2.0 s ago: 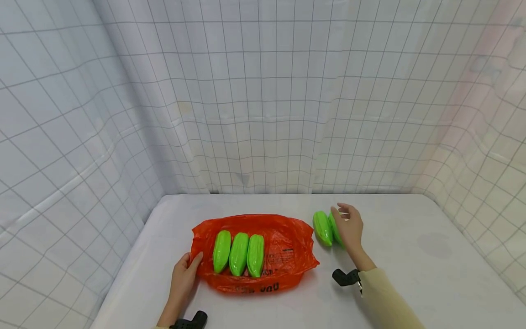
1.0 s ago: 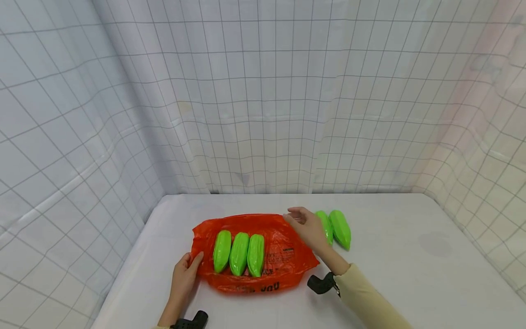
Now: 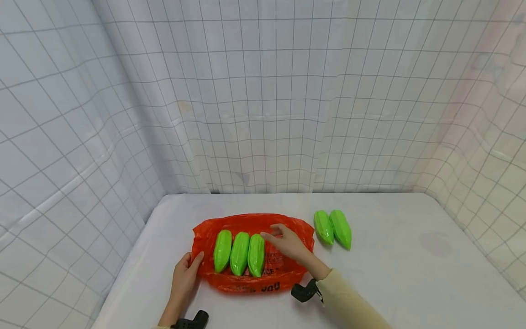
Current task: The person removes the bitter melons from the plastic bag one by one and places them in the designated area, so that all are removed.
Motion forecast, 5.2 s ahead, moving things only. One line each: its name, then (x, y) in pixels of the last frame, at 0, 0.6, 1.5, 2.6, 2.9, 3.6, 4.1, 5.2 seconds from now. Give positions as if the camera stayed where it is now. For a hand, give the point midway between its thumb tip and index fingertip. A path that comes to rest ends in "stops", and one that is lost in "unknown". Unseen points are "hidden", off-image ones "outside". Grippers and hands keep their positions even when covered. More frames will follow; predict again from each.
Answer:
green bitter melon: (256, 255) (256, 255) (255, 255) (255, 255) (256, 255) (258, 254) (260, 253) (263, 247)
right hand: (258, 231) (254, 235) (249, 239) (245, 241) (246, 241) (248, 240) (249, 238) (253, 231)

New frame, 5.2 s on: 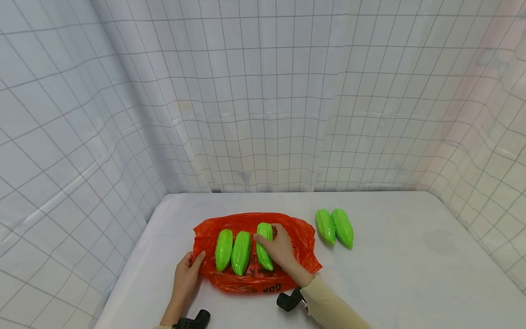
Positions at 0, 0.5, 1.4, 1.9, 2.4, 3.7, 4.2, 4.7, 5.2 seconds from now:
green bitter melon: (265, 247) (266, 244) (270, 238) (273, 236) (279, 233) (293, 222) (299, 220) (307, 217) (316, 213)
right hand: (254, 231) (254, 229) (261, 221) (264, 220) (270, 217) (284, 206) (291, 204) (300, 201) (310, 197)

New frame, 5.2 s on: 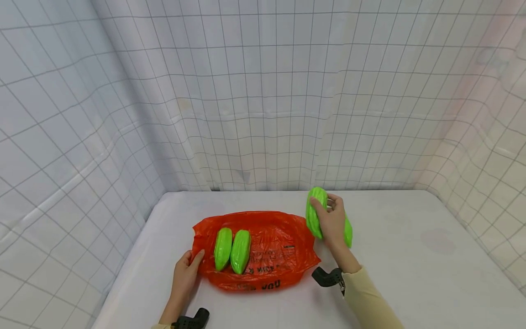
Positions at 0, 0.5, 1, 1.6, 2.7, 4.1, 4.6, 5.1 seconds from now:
green bitter melon: (316, 212) (325, 212) (334, 212) (343, 211) (353, 211) (360, 216) (359, 220) (358, 222)
right hand: (310, 196) (319, 196) (327, 196) (337, 195) (346, 196) (353, 203) (350, 208) (350, 210)

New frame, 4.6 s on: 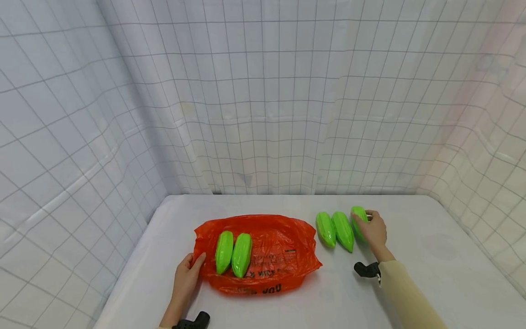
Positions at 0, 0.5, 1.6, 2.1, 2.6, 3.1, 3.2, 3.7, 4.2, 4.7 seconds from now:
right hand: (352, 212) (351, 214) (351, 217) (350, 217) (351, 216) (355, 209) (355, 207) (338, 196) (318, 196) (296, 203)

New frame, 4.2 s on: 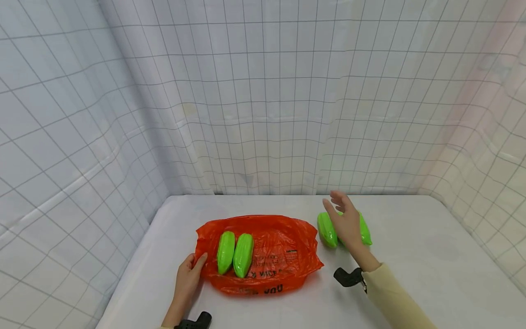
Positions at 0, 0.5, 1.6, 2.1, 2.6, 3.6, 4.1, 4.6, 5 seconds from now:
right hand: (320, 196) (298, 204) (258, 220) (249, 226) (241, 231) (238, 239) (235, 243) stops

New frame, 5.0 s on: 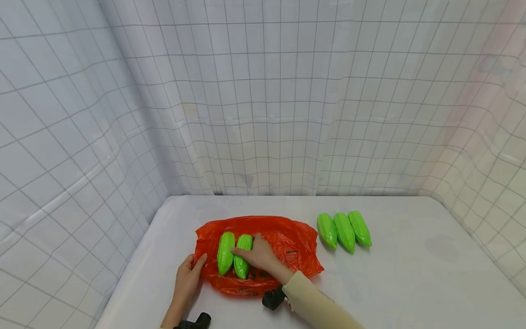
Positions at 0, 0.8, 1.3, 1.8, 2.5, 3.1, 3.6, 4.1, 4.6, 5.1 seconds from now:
green bitter melon: (242, 256) (245, 254) (247, 252) (249, 249) (252, 242) (259, 237) (264, 235) (267, 232) (276, 230) (284, 228)
right hand: (235, 244) (237, 243) (239, 239) (241, 235) (245, 228) (251, 221) (255, 220) (259, 217) (268, 215) (277, 212)

